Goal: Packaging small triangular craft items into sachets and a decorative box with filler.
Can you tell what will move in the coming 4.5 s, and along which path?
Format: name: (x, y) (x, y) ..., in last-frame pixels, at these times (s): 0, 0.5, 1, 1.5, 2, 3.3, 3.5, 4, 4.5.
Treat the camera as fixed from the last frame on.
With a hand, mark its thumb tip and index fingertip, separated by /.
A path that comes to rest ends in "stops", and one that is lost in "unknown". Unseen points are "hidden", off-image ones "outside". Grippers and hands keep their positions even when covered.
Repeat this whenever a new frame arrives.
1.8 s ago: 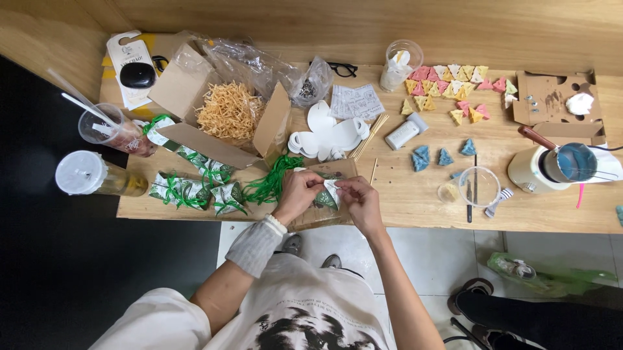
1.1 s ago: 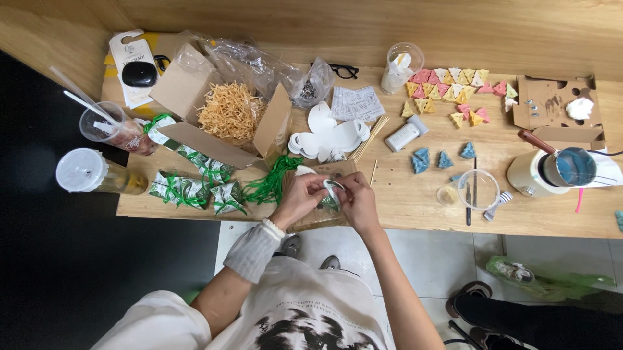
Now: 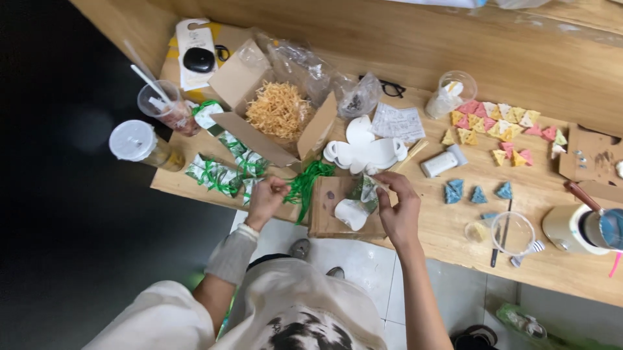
green and white pyramid paper box: (361, 197) (351, 180) stops
clump of shredded paper filler: hidden hidden (265, 88) (265, 93) (277, 86) (301, 114) (257, 105) (259, 108) (260, 110)
left hand: (288, 187)/(284, 185) (258, 113)/(260, 107) (256, 96)/(253, 90) (265, 106)/(270, 96) (266, 84)/(269, 71) (264, 56)/(275, 47) (257, 75)/(280, 69) (250, 83)/(268, 70) (239, 85)/(274, 80)
right hand: (379, 192)/(377, 178) (352, 182)/(349, 172) (270, 108)/(275, 70) (257, 86)/(262, 92) (267, 80)/(279, 76) (311, 67)/(302, 76) (258, 74)/(254, 85) (250, 72)/(248, 53) (257, 81)/(263, 60)

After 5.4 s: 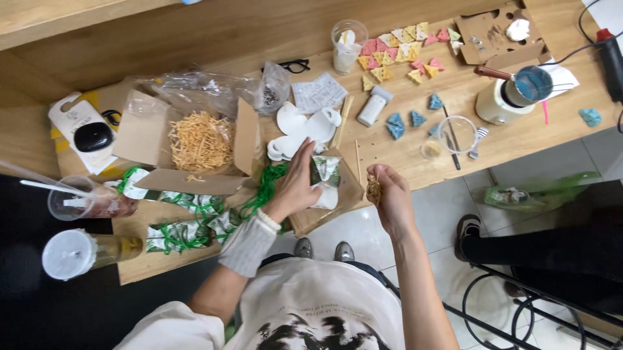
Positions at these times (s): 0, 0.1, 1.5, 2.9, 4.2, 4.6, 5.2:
green and white pyramid paper box: (325, 177) (327, 179) (345, 181) (340, 176) (285, 184) stops
clump of shredded paper filler: (373, 190) (379, 189) (348, 187) (343, 180) hidden hidden hidden
left hand: (320, 188)/(311, 142) (321, 201)/(312, 150) (346, 172)/(332, 156) (340, 174)/(322, 155) (253, 173)/(241, 157) (177, 135)/(171, 130) (121, 125)/(128, 114)
right hand: (376, 169)/(365, 172) (390, 176)/(374, 172) (390, 217)/(355, 189) (357, 181)/(363, 142) (325, 179)/(317, 158) (259, 166)/(242, 152) (209, 121)/(209, 117)

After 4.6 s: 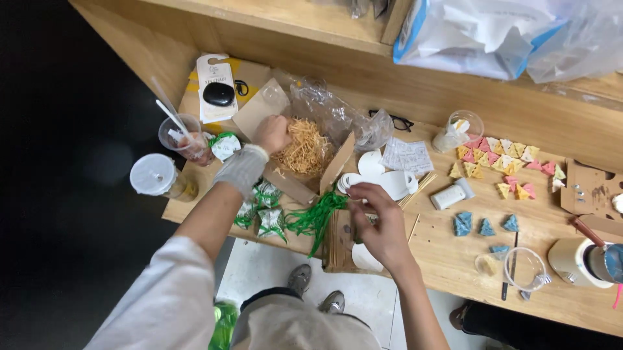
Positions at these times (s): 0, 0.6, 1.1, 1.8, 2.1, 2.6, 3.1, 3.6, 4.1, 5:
clump of shredded paper filler: hidden (269, 118) (271, 115) (273, 102) (275, 93) (311, 122) (373, 98) (372, 124) (346, 132) (312, 148)
left hand: (286, 138)/(283, 131) (256, 112)/(267, 107) (277, 92)/(281, 91) (270, 78)/(275, 83) (265, 67)/(282, 69) (308, 142)/(308, 93) (290, 150)/(292, 138) (317, 169)/(320, 168) (315, 160)/(318, 127) (287, 134)/(311, 123)
right hand: (357, 209)/(349, 190) (316, 140)/(317, 136) (316, 141)/(316, 131) (320, 145)/(321, 141) (313, 106)/(305, 107) (327, 96)/(316, 104) (378, 74)/(379, 98) (377, 108)/(372, 123) (351, 114)/(344, 132) (299, 123)/(308, 97)

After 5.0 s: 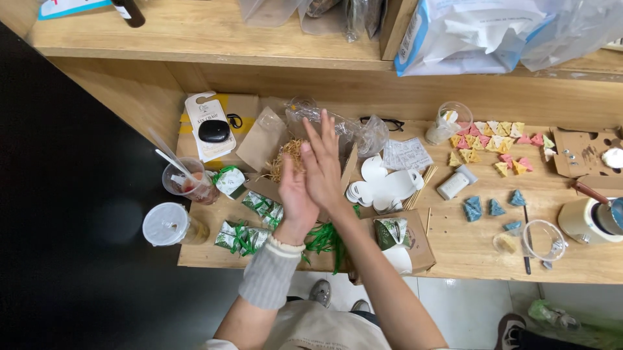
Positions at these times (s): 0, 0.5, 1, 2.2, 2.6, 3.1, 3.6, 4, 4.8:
green and white pyramid paper box: (392, 239) (392, 239) (392, 239) (437, 250) (448, 257) (435, 252) (390, 246) (404, 240) (483, 239)
thin wooden stick: (428, 221) (428, 221) (428, 221) hidden hidden hidden (418, 230) (444, 235) (526, 254)
clump of shredded paper filler: (317, 164) (300, 177) hidden (474, 257) (469, 268) (431, 253) (401, 241) (418, 228) (502, 230)
left hand: (292, 156)/(312, 141) (276, 154)/(301, 140) (296, 158)/(317, 141) (437, 250)/(428, 227) (447, 262)/(435, 233) (443, 261)/(429, 230) (392, 249)/(373, 227) (419, 250)/(391, 219) (504, 262)/(474, 208)
right hand: (305, 144)/(307, 117) (299, 163)/(295, 139) (331, 201)/(327, 178) (484, 265)/(494, 257) (475, 263)/(479, 253) (477, 274)/(464, 247) (426, 244)/(434, 245) (467, 226)/(468, 233) (540, 252)/(541, 255)

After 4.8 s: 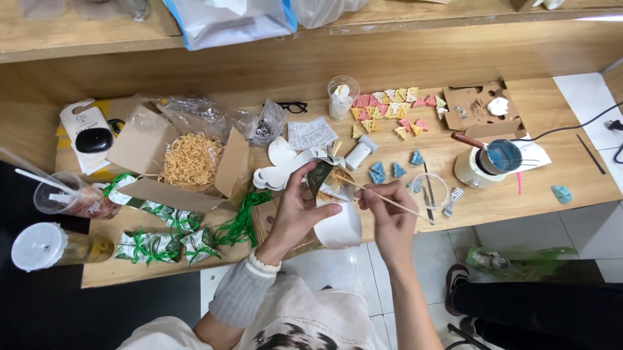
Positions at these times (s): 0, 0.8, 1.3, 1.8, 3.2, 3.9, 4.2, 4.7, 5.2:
green and white pyramid paper box: (332, 192) (320, 184) (317, 182) (319, 188) (314, 189) (312, 196) (308, 193) (306, 192) (294, 186)
thin wooden stick: (386, 199) (364, 206) (382, 212) (367, 221) (388, 214) (384, 200) (357, 206) (359, 201) (416, 195)
clump of shredded paper filler: (339, 179) (323, 179) (323, 178) (327, 186) (314, 187) (314, 193) (311, 190) (310, 190) (295, 183)
left hand: (339, 208)/(318, 163) (316, 191)/(307, 158) (315, 189)/(300, 156) (323, 194)/(305, 168) (303, 198)/(299, 167) (303, 201)/(298, 174) (301, 202)/(294, 172) (296, 199)/(287, 170) (283, 191)/(273, 167)
right hand: (367, 193)/(369, 195) (350, 194)/(354, 195) (361, 205)/(365, 207) (349, 212)/(346, 205) (360, 210)/(360, 203) (360, 197)/(358, 194) (340, 196)/(336, 192) (341, 197)/(340, 191) (418, 191)/(410, 193)

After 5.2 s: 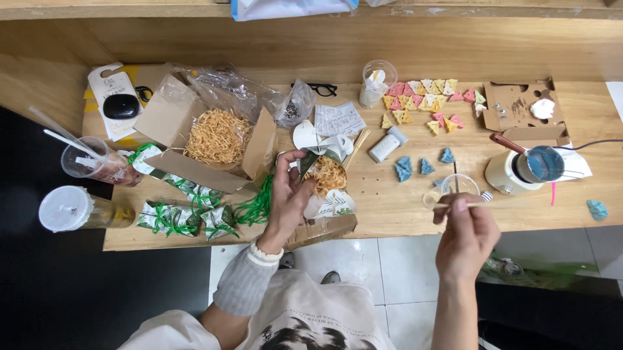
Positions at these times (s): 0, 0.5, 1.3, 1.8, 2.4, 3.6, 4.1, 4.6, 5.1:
green and white pyramid paper box: (326, 179) (304, 176) (323, 188) (322, 187) (306, 204) (320, 200) stops
thin wooden stick: (459, 205) (370, 177) stops
clump of shredded paper filler: (326, 176) (308, 175) hidden hidden hidden hidden hidden hidden hidden
green ribbon strand: hidden hidden hidden hidden hidden (263, 192) (252, 139) (300, 229) hidden
left hand: (312, 183)/(305, 157) (302, 184)/(278, 159) (301, 189)/(312, 162) (299, 181)/(313, 163) (306, 190)/(307, 178) (264, 190)/(263, 192) (194, 128)/(195, 130) (306, 233)/(306, 231) (343, 241)/(341, 235)
right hand: (461, 201)/(450, 202) (381, 192)/(385, 170) (319, 211)/(338, 171) (319, 203)/(315, 189) (310, 200)/(319, 202) (296, 203)/(297, 196) (316, 164)/(314, 168) (306, 223)/(300, 225) (338, 238)/(335, 238)

